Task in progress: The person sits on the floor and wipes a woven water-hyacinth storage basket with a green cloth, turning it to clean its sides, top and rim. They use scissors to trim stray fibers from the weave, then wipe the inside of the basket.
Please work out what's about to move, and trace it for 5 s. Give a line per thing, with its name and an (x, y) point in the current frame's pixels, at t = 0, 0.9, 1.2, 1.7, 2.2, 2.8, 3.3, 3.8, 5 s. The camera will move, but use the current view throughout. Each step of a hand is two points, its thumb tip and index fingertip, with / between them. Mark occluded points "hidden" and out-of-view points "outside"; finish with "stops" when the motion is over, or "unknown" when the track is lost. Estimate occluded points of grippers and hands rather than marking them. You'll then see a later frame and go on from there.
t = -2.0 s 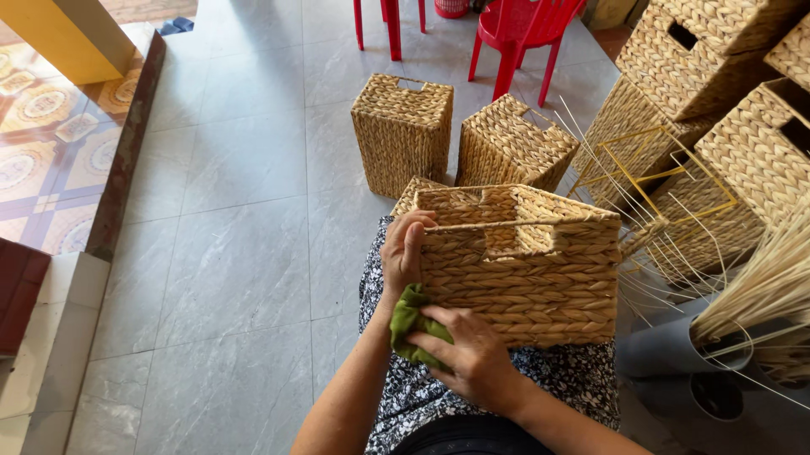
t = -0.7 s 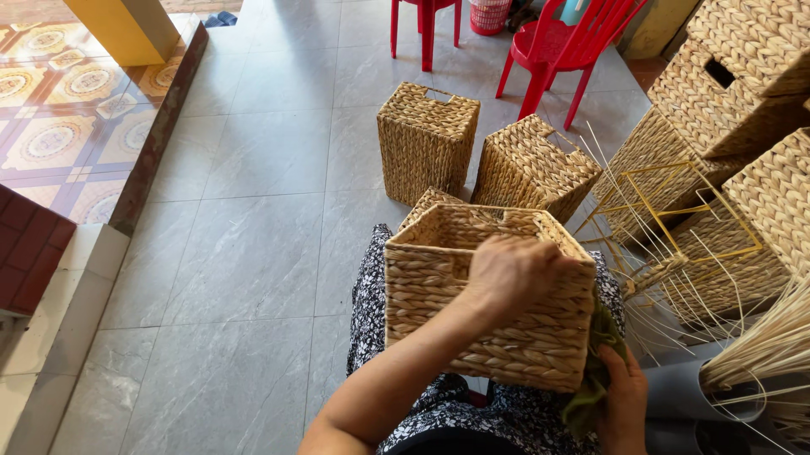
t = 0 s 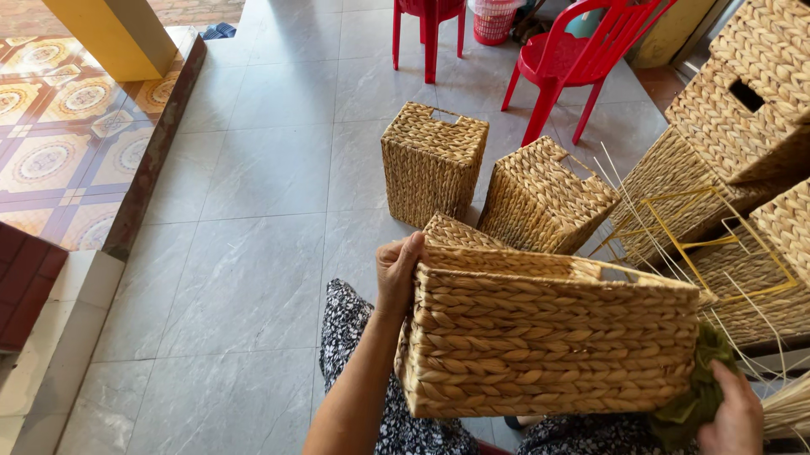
woven water-hyacinth basket: (547, 335) (534, 323) (535, 321) (537, 322) (533, 324) (533, 324) (534, 324) (526, 324) (534, 324)
green cloth: (694, 385) (435, 314) (482, 295) (560, 304) (457, 308) (541, 304) (450, 351) (608, 317) (577, 326)
left hand: (416, 237)/(423, 265) (411, 245)/(427, 261) (430, 250)/(437, 261) (434, 250)/(437, 266) (428, 255)/(428, 272) stops
right hand: (720, 363)/(710, 348) (409, 332)/(411, 294) (508, 318)/(503, 293) (562, 307)/(572, 287) (472, 331)/(465, 307) (551, 329)/(550, 307) (442, 384)/(426, 358) (602, 348)/(608, 323) (572, 348)/(575, 323)

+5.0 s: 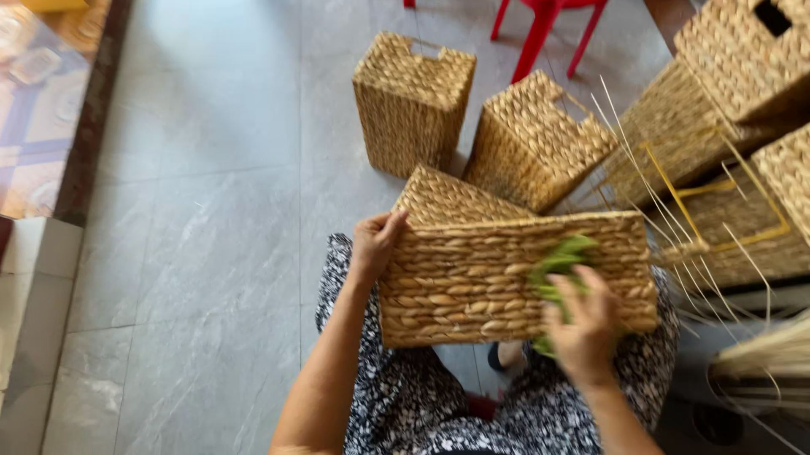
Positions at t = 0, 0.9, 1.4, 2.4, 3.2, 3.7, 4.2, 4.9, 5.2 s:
woven water-hyacinth basket: (516, 281) (506, 291) (496, 282) (485, 294) (513, 302) (513, 301) (510, 305) stops
green cloth: (561, 281) (620, 261) (429, 306) (665, 355) (584, 268) (424, 284) (611, 302) (491, 322) (628, 313)
left hand: (402, 213)/(406, 231) (395, 226)/(398, 242) (384, 229)/(384, 249) (373, 229)/(371, 248) (398, 224)/(404, 242) stops
right hand: (554, 303)/(559, 278) (633, 259)/(643, 241) (398, 326)/(388, 318) (665, 349)/(654, 329) (564, 302)/(560, 279) (414, 327)/(404, 306) (609, 340)/(604, 319) (491, 358)/(490, 354) (631, 346)/(628, 330)

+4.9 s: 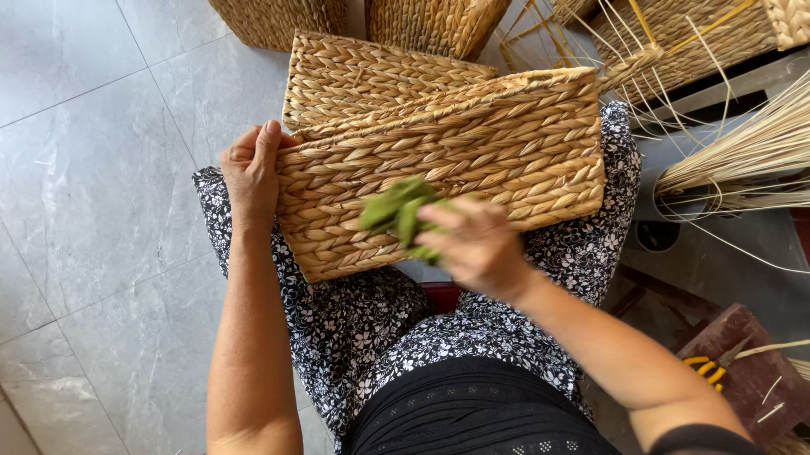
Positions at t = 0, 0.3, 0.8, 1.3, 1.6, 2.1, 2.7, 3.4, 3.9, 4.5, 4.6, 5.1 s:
woven water-hyacinth basket: (438, 172) (436, 173) (430, 170) (426, 177) (423, 175) (404, 175) (451, 157) (427, 169) stops
green cloth: (405, 215) (565, 151) (339, 212) (581, 119) (430, 185) (361, 227) (393, 224) stops
yellow-handled scissors: (713, 367) (713, 367) (713, 367) (713, 367) (713, 367) (713, 367) (692, 384) (712, 382) (614, 265) (618, 220) stops
left hand: (274, 123)/(291, 142) (274, 122)/(293, 143) (264, 124)/(281, 143) (265, 126)/(280, 146) (257, 126)/(273, 145) (231, 127)/(229, 120) (369, 159)/(369, 148) (540, 183)/(537, 177) (541, 178)/(534, 176) (546, 172)/(537, 172) (545, 171)/(538, 171) (549, 163)/(542, 164)
right hand: (429, 239)/(427, 236) (571, 181)/(567, 165) (328, 250)/(308, 235) (578, 137)/(578, 114) (410, 218)/(403, 215) (361, 278)/(351, 253) (698, 377)/(726, 388) (699, 370)/(726, 377) (600, 287)/(623, 251) (596, 244)/(611, 199) (598, 237)/(610, 194) (588, 235)/(600, 190)

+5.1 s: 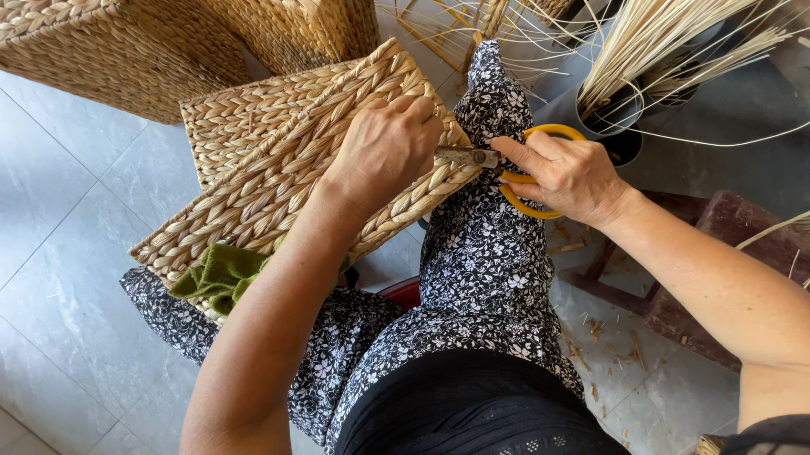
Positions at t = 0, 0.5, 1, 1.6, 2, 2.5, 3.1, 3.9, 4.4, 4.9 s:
woven water-hyacinth basket: (316, 187) (316, 186) (316, 186) (320, 182) (320, 182) (320, 182) (362, 166) (322, 180) (316, 185) (330, 181)
green cloth: (228, 277) (228, 277) (228, 277) (228, 277) (228, 277) (228, 277) (289, 231) (243, 221) (370, 85) (226, 248)
yellow-handled scissors: (510, 164) (503, 157) (501, 154) (688, 209) (718, 270) (708, 273) stops
left hand: (425, 136)/(419, 140) (421, 129)/(420, 138) (422, 132)/(418, 139) (419, 285)/(417, 284) (441, 296)/(449, 284) (391, 298)/(396, 290) (389, 271)/(389, 259) (333, 256)/(319, 238) (220, 262)/(169, 249) (203, 272)/(167, 253)
right hand: (510, 185)/(493, 139) (496, 175)/(485, 133) (490, 174)/(483, 131) (666, 204)/(703, 188) (706, 263)/(738, 261) (637, 180)/(640, 155) (352, 238)/(335, 236) (286, 238)/(254, 225) (401, 119)/(386, 105) (259, 264)/(239, 264)

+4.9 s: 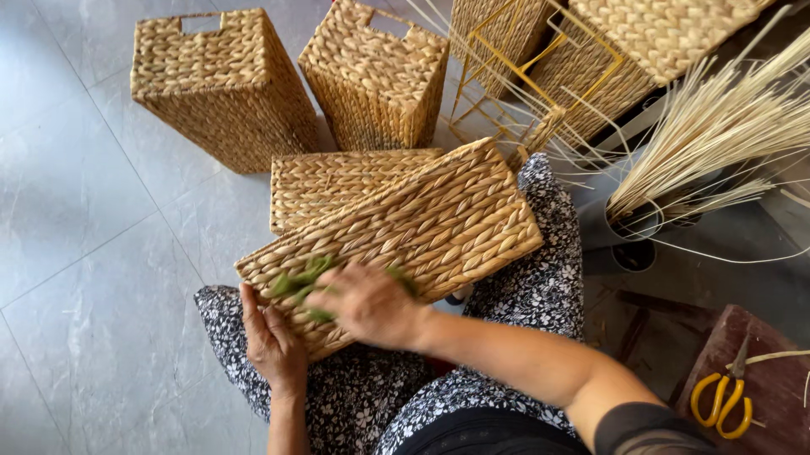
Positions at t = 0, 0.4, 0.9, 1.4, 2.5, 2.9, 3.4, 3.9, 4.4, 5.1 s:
woven water-hyacinth basket: (395, 246) (390, 248) (395, 243) (383, 251) (378, 249) (380, 260) (401, 265) (437, 280) (432, 270) (408, 289)
green cloth: (323, 284) (509, 185) (311, 297) (505, 181) (531, 219) (535, 235) (574, 218) (561, 242) (374, 362) (512, 236)
left hand: (266, 309)/(241, 285) (273, 307)/(247, 285) (267, 309)/(240, 286) (267, 310)/(239, 288) (366, 206)/(365, 177) (488, 157)/(468, 170) (466, 190)/(454, 195) (289, 245)/(308, 262) (296, 261)/(308, 278) (292, 258)/(314, 273)
right hand: (328, 307)/(313, 303) (514, 180)/(513, 159) (309, 328)/(290, 318) (508, 199)/(503, 182) (526, 203)/(527, 185) (531, 212)/(525, 197) (595, 200)/(586, 181) (556, 221)/(545, 202) (348, 424)/(321, 376) (495, 258)/(490, 249)

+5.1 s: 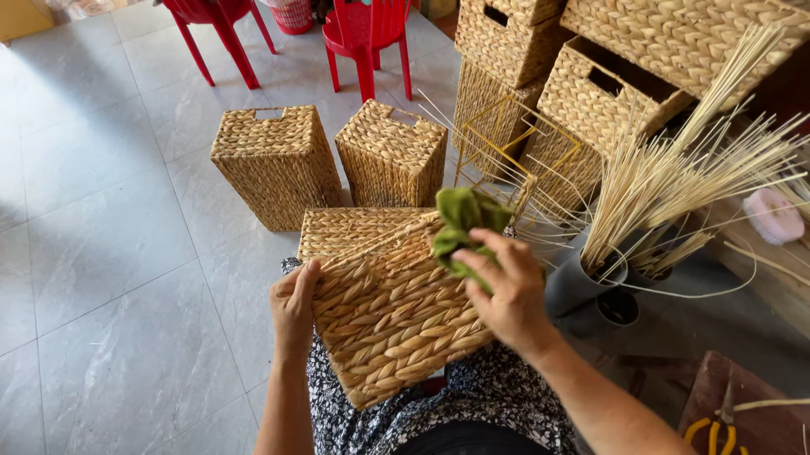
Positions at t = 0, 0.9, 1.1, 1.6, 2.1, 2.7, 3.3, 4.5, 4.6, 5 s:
woven water-hyacinth basket: (402, 307) (409, 306) (409, 305) (421, 297) (418, 302) (408, 303) (413, 305) (416, 297) (417, 292) (425, 297)
green cloth: (468, 230) (478, 259) (445, 294) (370, 322) (441, 277) (438, 247) (423, 301) (338, 334) (348, 322) (489, 243)
left hand: (313, 264)/(327, 281) (311, 265)/(324, 287) (304, 270)/(322, 281) (306, 272)/(321, 285) (305, 270)/(320, 288) (300, 272)/(320, 286) (291, 273)/(312, 280) (292, 271)/(311, 293) (294, 273)/(316, 286) (303, 268)/(324, 283)
right hand: (468, 268)/(461, 254) (480, 300)/(474, 285) (423, 351)/(414, 340) (376, 370)/(367, 359) (420, 316)/(413, 302) (431, 276)/(429, 262) (406, 354)/(398, 344) (325, 412)/(306, 387) (348, 390)/(322, 358) (482, 261)/(486, 245)

